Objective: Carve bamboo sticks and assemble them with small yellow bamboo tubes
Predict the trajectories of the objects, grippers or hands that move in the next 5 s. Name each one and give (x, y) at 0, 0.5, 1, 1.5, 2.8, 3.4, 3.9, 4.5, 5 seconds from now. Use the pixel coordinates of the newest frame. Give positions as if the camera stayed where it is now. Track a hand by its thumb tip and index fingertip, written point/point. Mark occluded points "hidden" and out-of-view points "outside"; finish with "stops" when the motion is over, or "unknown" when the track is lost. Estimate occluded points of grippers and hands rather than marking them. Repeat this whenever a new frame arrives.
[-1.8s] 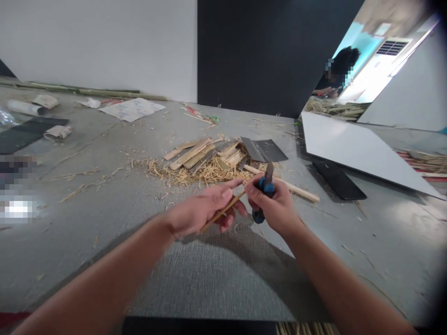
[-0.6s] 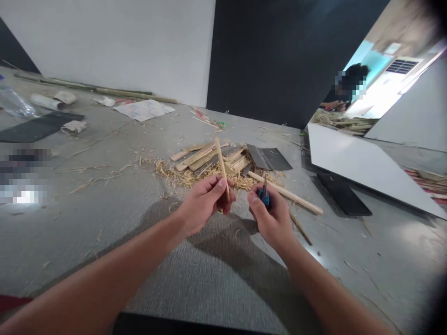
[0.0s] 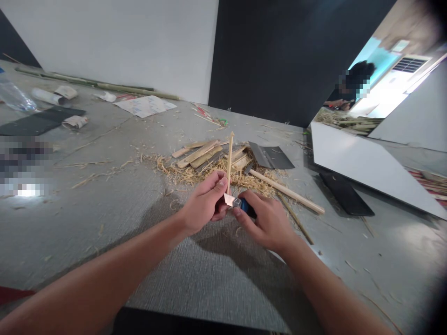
thin carved bamboo stick: (230, 167) (246, 166) (246, 169) (249, 170) (252, 170) (254, 179) (251, 186) (246, 174) (244, 171)
blue and black utility knife: (244, 207) (250, 201) (256, 195) (259, 195) (260, 195) (277, 184) (286, 182) (259, 194) (252, 200)
left hand: (229, 179)/(227, 189) (230, 184)/(240, 173) (235, 189)/(243, 174) (237, 191)/(245, 178) (237, 192)/(245, 182) (238, 199)/(245, 184) (239, 200)/(246, 185) (239, 194)/(247, 181) (235, 192)/(241, 177)
right hand: (234, 211)/(240, 209) (239, 204)/(247, 204) (248, 195)/(255, 198) (248, 196)/(255, 199) (248, 195)/(257, 197) (264, 184)/(272, 191) (274, 178)/(282, 188) (250, 194)/(256, 197) (241, 203)/(249, 205)

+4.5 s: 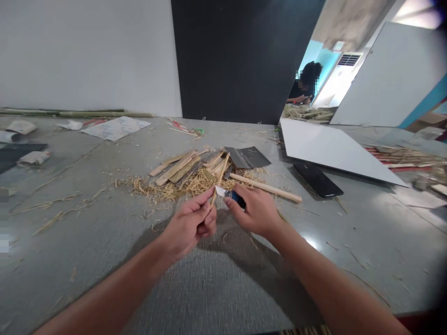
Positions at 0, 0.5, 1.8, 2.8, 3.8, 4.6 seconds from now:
thin carved bamboo stick: (219, 181) (218, 179) (225, 183) (228, 191) (235, 194) (225, 184)
blue and black utility knife: (237, 198) (230, 206) (238, 199) (260, 180) (268, 183) (260, 184)
left hand: (215, 203)/(222, 188) (211, 202)/(217, 185) (216, 209)/(226, 195) (217, 213)/(229, 196) (220, 218)/(229, 200) (219, 206)/(222, 210)
right hand: (227, 200)/(235, 201) (219, 211)/(229, 210) (231, 199)/(241, 200) (248, 179)/(259, 186) (251, 174)/(253, 180) (241, 183)/(243, 185)

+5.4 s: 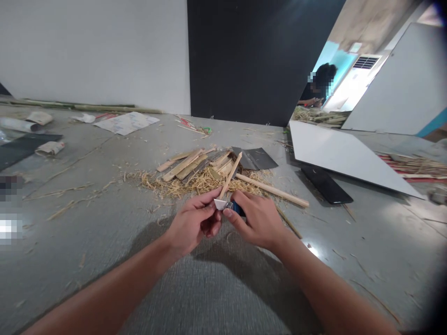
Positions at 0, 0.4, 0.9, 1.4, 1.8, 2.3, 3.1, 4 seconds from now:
blue and black utility knife: (236, 207) (236, 205) (255, 188) (239, 202) (256, 187) (248, 195) (238, 204) (253, 190)
right hand: (224, 211)/(233, 208) (227, 207)/(235, 206) (244, 189)/(250, 193) (230, 203)/(239, 203) (243, 188)/(250, 193) (237, 197)/(244, 199) (230, 203)/(239, 204) (244, 189)/(250, 195)

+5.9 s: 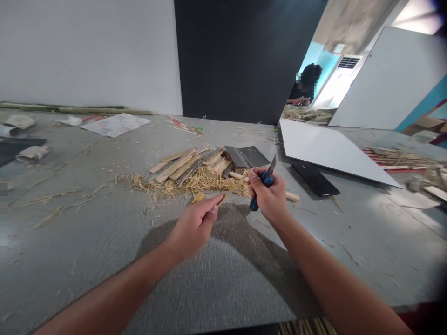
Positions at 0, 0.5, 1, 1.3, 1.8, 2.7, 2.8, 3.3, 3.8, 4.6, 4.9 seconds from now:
thin carved bamboo stick: (234, 187) (232, 191) (231, 185) (238, 187) (232, 185) (232, 191) (231, 194) (231, 192) (228, 196) (225, 180) (221, 177)
blue and black utility knife: (263, 183) (266, 182) (262, 186) (253, 194) (251, 199) (248, 199) (247, 199) (247, 199) (246, 201) (238, 200) (230, 205)
left hand: (218, 208)/(226, 195) (221, 208)/(231, 202) (221, 206)/(230, 202) (230, 216)/(237, 211) (232, 216)/(233, 214) (227, 212)/(228, 218) (225, 210)/(227, 221) (226, 216)/(231, 216) (226, 213)/(226, 225) (217, 205)/(223, 196) (213, 199)/(220, 188)
right hand: (250, 173)/(253, 178) (254, 173)/(254, 177) (248, 178)/(247, 181) (235, 190)/(236, 196) (232, 194)/(229, 198) (229, 197)/(231, 203) (227, 198)/(231, 206) (226, 197)/(233, 204) (225, 201)/(232, 209) (226, 203)/(228, 193) (223, 207)/(226, 207)

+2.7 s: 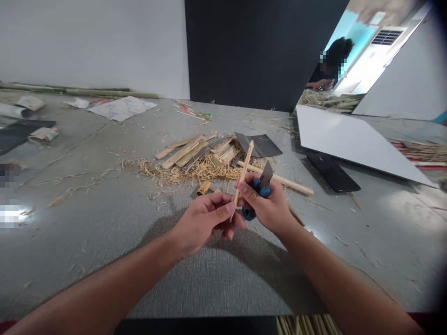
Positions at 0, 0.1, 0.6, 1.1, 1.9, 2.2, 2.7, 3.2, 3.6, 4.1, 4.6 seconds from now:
thin carved bamboo stick: (242, 181) (240, 184) (241, 182) (237, 186) (235, 168) (230, 165) stops
blue and black utility knife: (259, 191) (258, 191) (258, 190) (257, 192) (247, 191) (238, 196) (238, 196) (241, 192) (249, 180) (243, 191) (241, 192)
left hand: (235, 203)/(236, 210) (233, 200)/(235, 212) (234, 207)/(239, 208) (235, 203)/(234, 216) (225, 195)/(232, 186) (220, 188)/(228, 177) (218, 188)/(224, 174) (217, 188)/(222, 173) (220, 190)/(225, 175) (220, 190)/(225, 176) (220, 190)/(227, 178)
right hand: (238, 187)/(240, 194) (236, 188)/(240, 196) (235, 187)/(242, 194) (233, 191)/(241, 200) (234, 194)/(237, 183) (231, 197)/(233, 197) (228, 198)/(236, 198) (229, 192)/(239, 194) (246, 176)/(251, 183) (232, 193)/(240, 194) (230, 193)/(241, 193)

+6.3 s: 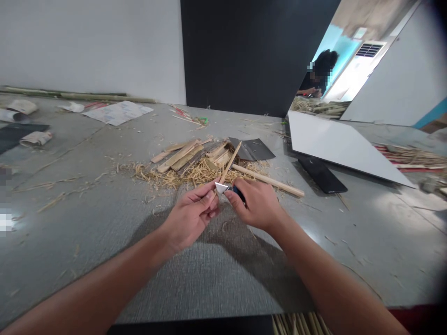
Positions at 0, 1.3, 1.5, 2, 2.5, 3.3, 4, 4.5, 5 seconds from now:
thin carved bamboo stick: (228, 168) (231, 185) (229, 177) (231, 186) (241, 190) (223, 210) (216, 193) (214, 186) (211, 188)
blue and black utility knife: (236, 193) (262, 171) (246, 182) (262, 172) (274, 175) (250, 192) (251, 186) (230, 193) (229, 197)
left hand: (216, 194)/(222, 182) (222, 200)/(230, 186) (219, 197)/(227, 183) (220, 200)/(229, 187) (225, 208)/(237, 197) (229, 206)/(233, 215) (220, 196)/(226, 196) (218, 196)/(223, 190) (220, 192)/(218, 179)
right hand: (225, 195)/(234, 196) (250, 170)/(254, 178) (240, 179)/(246, 185) (253, 168)/(258, 178) (257, 167)/(258, 160) (229, 187)/(231, 185) (232, 187)/(234, 178) (222, 199)/(223, 186) (222, 204)/(224, 195)

